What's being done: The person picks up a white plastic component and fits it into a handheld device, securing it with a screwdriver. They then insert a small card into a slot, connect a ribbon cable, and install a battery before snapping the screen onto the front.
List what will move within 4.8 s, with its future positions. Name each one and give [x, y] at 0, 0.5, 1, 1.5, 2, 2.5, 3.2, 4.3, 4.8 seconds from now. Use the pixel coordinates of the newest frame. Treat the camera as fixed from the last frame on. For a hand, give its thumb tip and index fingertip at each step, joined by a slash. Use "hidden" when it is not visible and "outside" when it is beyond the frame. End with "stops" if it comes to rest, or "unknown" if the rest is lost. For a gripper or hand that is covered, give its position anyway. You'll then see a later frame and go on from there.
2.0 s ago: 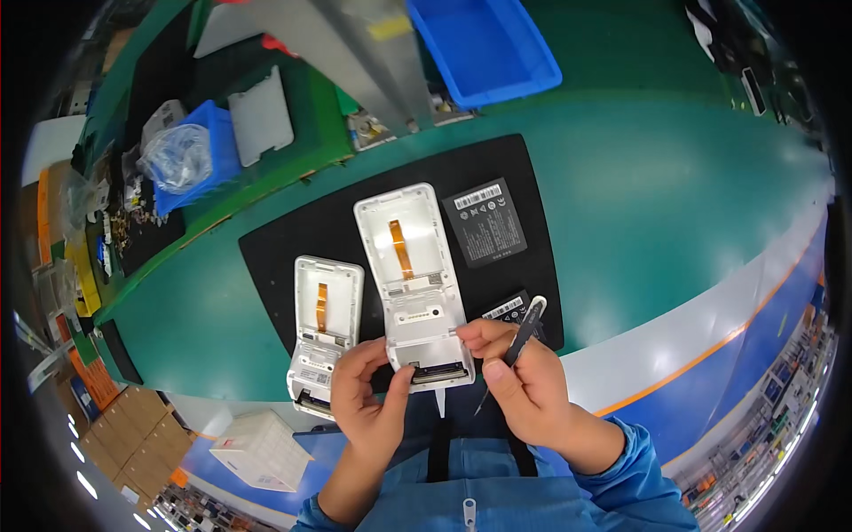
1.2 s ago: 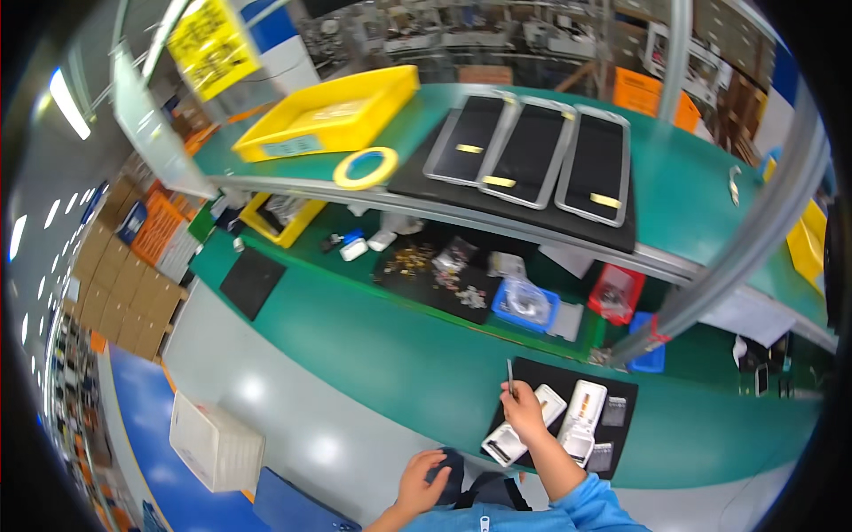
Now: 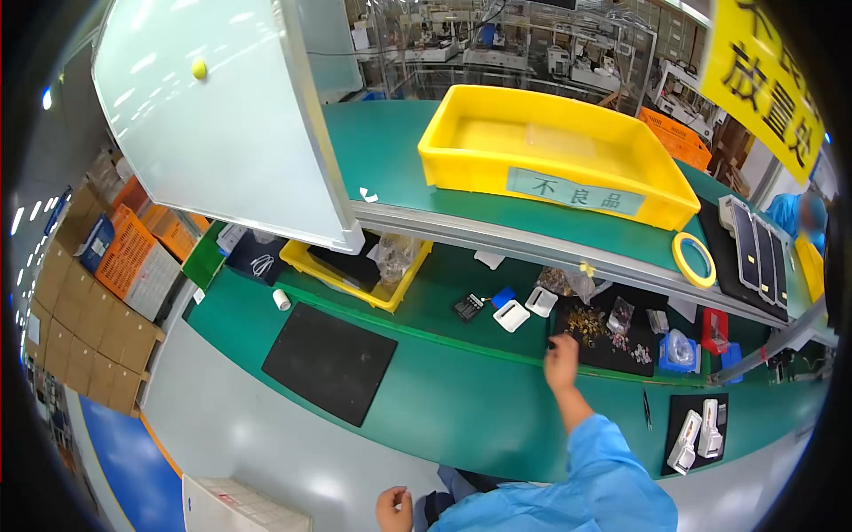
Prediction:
black tweezers: [647, 410] [647, 410] [647, 410] [647, 410] [647, 410] [647, 410] [647, 410] [628, 404] [721, 457]
white plastic cover: [511, 315] [492, 364] [414, 436] [429, 500] outside [666, 476] [717, 445] [657, 454] [699, 450]
white plastic cover: [541, 302] [541, 302] [538, 310] [538, 430] [646, 530] [723, 455] [723, 430] stops
left hand: [408, 495]/[406, 490] [426, 436]/[427, 425] [421, 435]/[424, 433] [424, 472]/[441, 472] [622, 521]/[614, 528] [661, 477]/[661, 466] [702, 449]/[710, 446] [645, 461]/[642, 456] [693, 451]/[690, 446]
right hand: [552, 355]/[554, 340] [510, 362]/[506, 361] [545, 322]/[545, 316] [564, 432]/[553, 430] [650, 529]/[651, 519] [720, 462]/[723, 457] [716, 448]/[716, 434] [625, 409]/[628, 406] [711, 462]/[705, 461]

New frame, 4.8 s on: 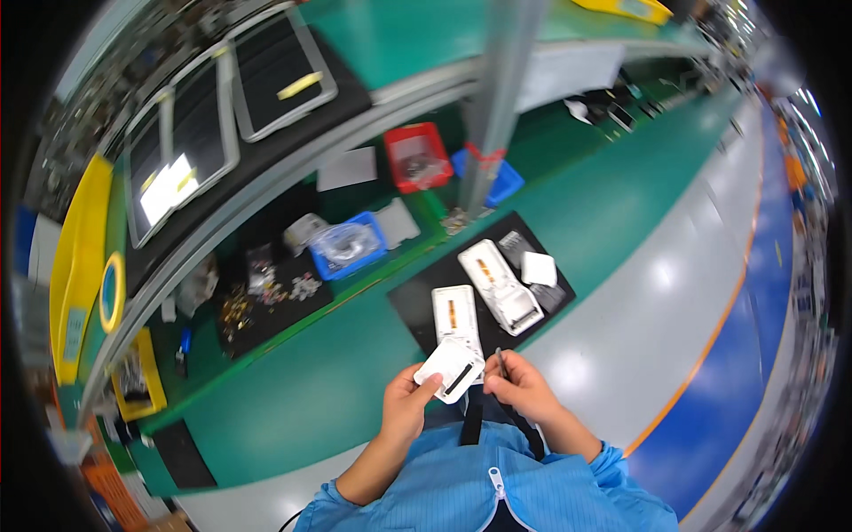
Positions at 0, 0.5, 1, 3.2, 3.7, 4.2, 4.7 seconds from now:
black tweezers: [502, 366] [522, 362] [513, 363] [491, 345] [488, 337] [482, 340] [482, 341]
white plastic cover: [449, 371] [482, 361] [428, 332] [450, 342] stops
left hand: [437, 377]/[438, 364] [481, 375]/[479, 334] [418, 341]/[410, 326] [440, 346]/[436, 340] [440, 347]/[440, 339] stops
right hand: [487, 379]/[486, 371] [513, 367]/[516, 361] [496, 372]/[502, 363] [505, 361]/[498, 349] [502, 349]/[500, 344] [496, 356]/[495, 348] [495, 355]/[494, 349]

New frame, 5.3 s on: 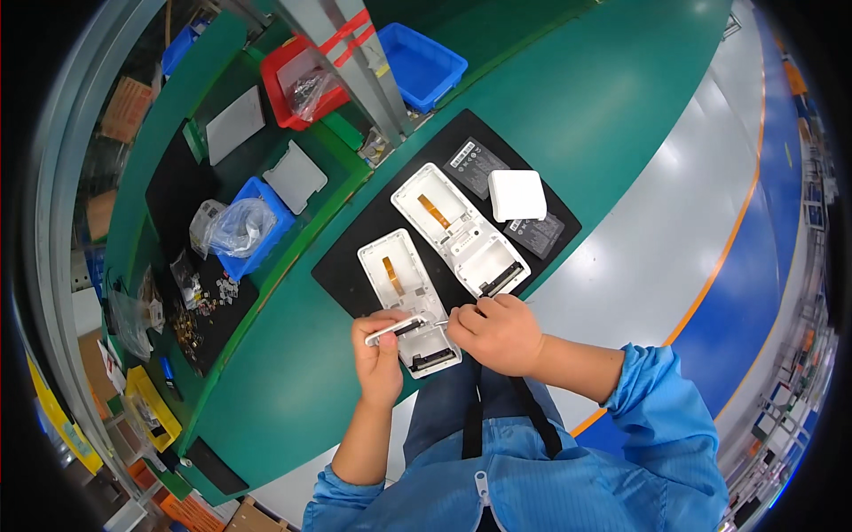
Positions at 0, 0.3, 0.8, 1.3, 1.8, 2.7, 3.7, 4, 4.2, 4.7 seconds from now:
left hand: [389, 334]/[387, 328] [395, 348]/[386, 338] [377, 350]/[371, 336] [379, 349]/[373, 333] [399, 336]/[404, 311] [377, 337]/[385, 322] [396, 342]/[405, 327] [403, 344]/[408, 328] [411, 342]/[414, 322] [413, 343]/[416, 323]
right hand: [468, 331]/[463, 326] [464, 337]/[459, 328] [457, 345]/[457, 337] [455, 343]/[458, 336] [465, 337]/[460, 329] stops

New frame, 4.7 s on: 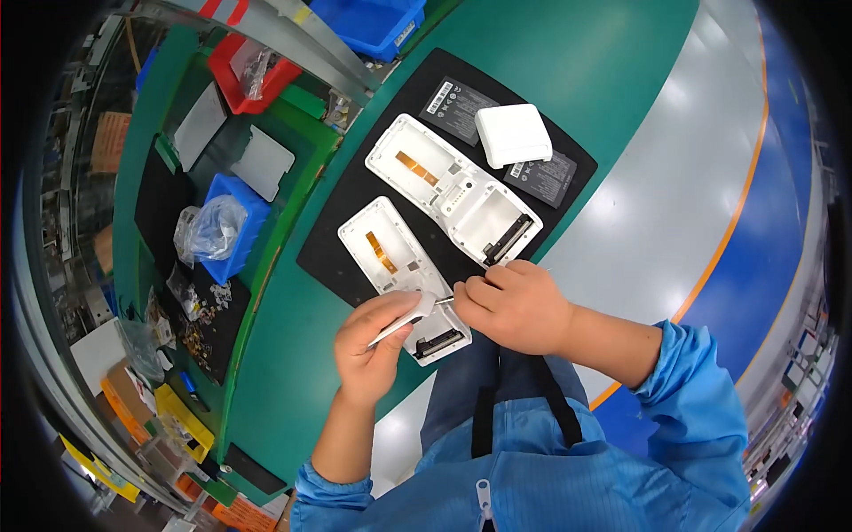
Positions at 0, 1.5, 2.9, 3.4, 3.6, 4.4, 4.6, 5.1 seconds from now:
white device housing with orange ribbon cable: [453, 192] [453, 192] [453, 192] [453, 192] [448, 193] [444, 197] [440, 197] [439, 203]
black tweezers: [446, 301] [500, 317] hidden [552, 230] [550, 243] [541, 255] [536, 254] [527, 258]
white plastic cover: [405, 315] [423, 323] [437, 341] stops
white plastic cover: [513, 134] [513, 134] [500, 253] [445, 214] [456, 216] [473, 218] [472, 228] [465, 218]
left hand: [412, 327]/[413, 304] [423, 334]/[433, 310] [469, 287]/[465, 251] [436, 228]/[423, 217] [452, 233]/[436, 223] [457, 252]/[435, 230] [455, 265]/[438, 240] [458, 252]/[434, 233]
right hand: [478, 310]/[470, 300] [539, 325]/[520, 306] [545, 231]/[511, 228] [551, 247]/[540, 209] [542, 264]/[534, 211] [542, 277]/[517, 220] [540, 275]/[514, 218] [541, 277]/[515, 228]

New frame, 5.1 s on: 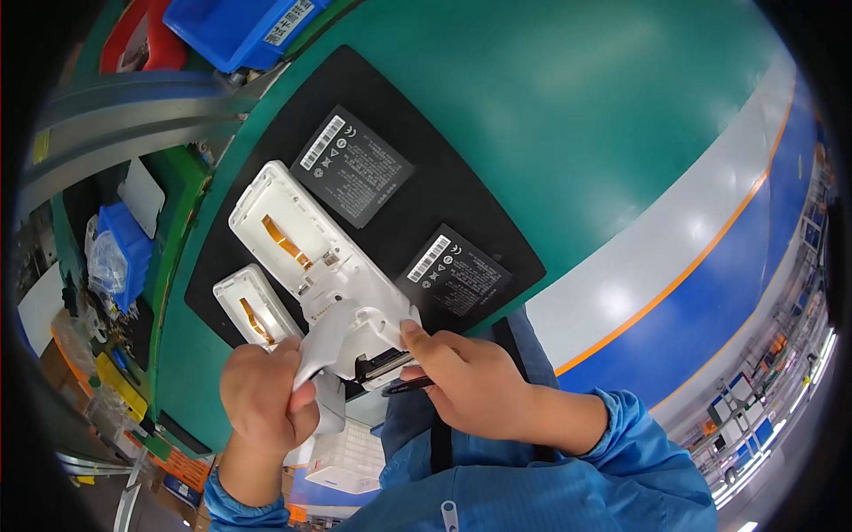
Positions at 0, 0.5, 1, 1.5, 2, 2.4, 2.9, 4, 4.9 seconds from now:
black tweezers: [407, 386] [394, 354] [377, 311] [378, 308] [415, 303] [553, 140] [553, 160] [505, 113] [277, 441]
white plastic cover: [330, 340] [337, 346] [330, 345] [330, 338] [346, 340] [342, 348] [321, 359] [348, 390] [348, 390]
left hand: [320, 379]/[293, 353] [316, 396]/[290, 359] [328, 381]/[301, 345] [325, 372]/[302, 344] [331, 371]/[316, 338] [320, 364]/[322, 338] [324, 353]/[316, 326] [334, 387]/[285, 380] [140, 288]/[137, 286]
right hand: [433, 378]/[408, 329] [427, 375]/[409, 328] [446, 316]/[430, 296] [441, 317]/[427, 292] [479, 310]/[479, 294] [558, 162]/[551, 134] [396, 281]/[363, 236] [531, 123]/[540, 85] [317, 400]/[297, 378]

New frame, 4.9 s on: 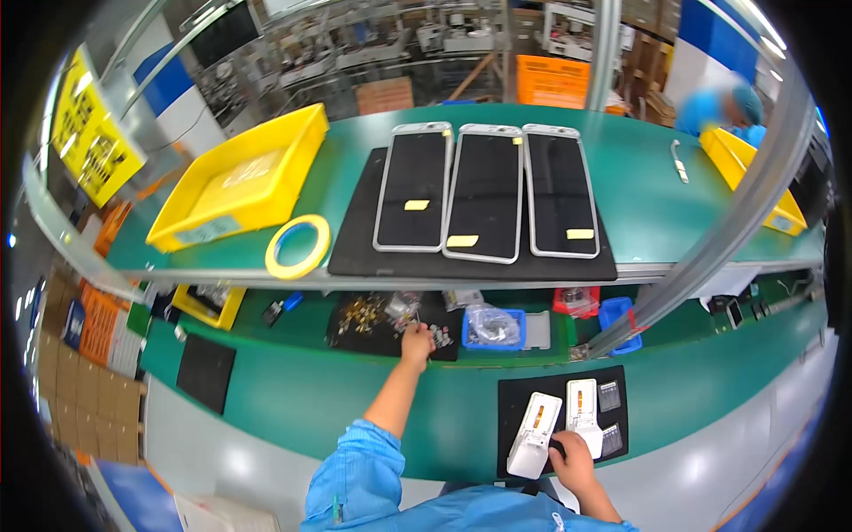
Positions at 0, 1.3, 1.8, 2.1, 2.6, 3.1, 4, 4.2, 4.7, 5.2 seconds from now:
white device housing with orange ribbon cable: [583, 416] [578, 414] [615, 405] [607, 424] [568, 438] [568, 425] stops
white device housing with orange ribbon cable: [534, 434] [534, 425] [532, 435] [522, 430] [529, 426] [532, 410] stops
black tweezers: [558, 447] [503, 326] stops
white plastic cover: [527, 460] hidden [510, 430] [520, 417] [536, 393] stops
white plastic cover: [588, 442] hidden [626, 427] [627, 411] [602, 409] [578, 407] stops
tiny dark component: hidden hidden hidden hidden hidden hidden [365, 348] [364, 355] [373, 345] [385, 334]
left hand: [427, 331]/[424, 328] [544, 464]/[520, 423] [494, 442]/[516, 409] [508, 408]/[535, 413] [516, 422]/[534, 404] [374, 354]/[371, 346] [361, 351]/[362, 347] [359, 359]/[357, 354] [348, 333]/[345, 329] [357, 333]/[357, 334]
right hand: [550, 454]/[554, 441] [558, 450]/[593, 417] [622, 440]/[631, 397] [636, 418]/[614, 413] [580, 418]/[560, 424] [440, 404]/[433, 397] [370, 345]/[370, 346] [369, 348]/[367, 348] [371, 329]/[373, 320] [385, 333]/[385, 335]

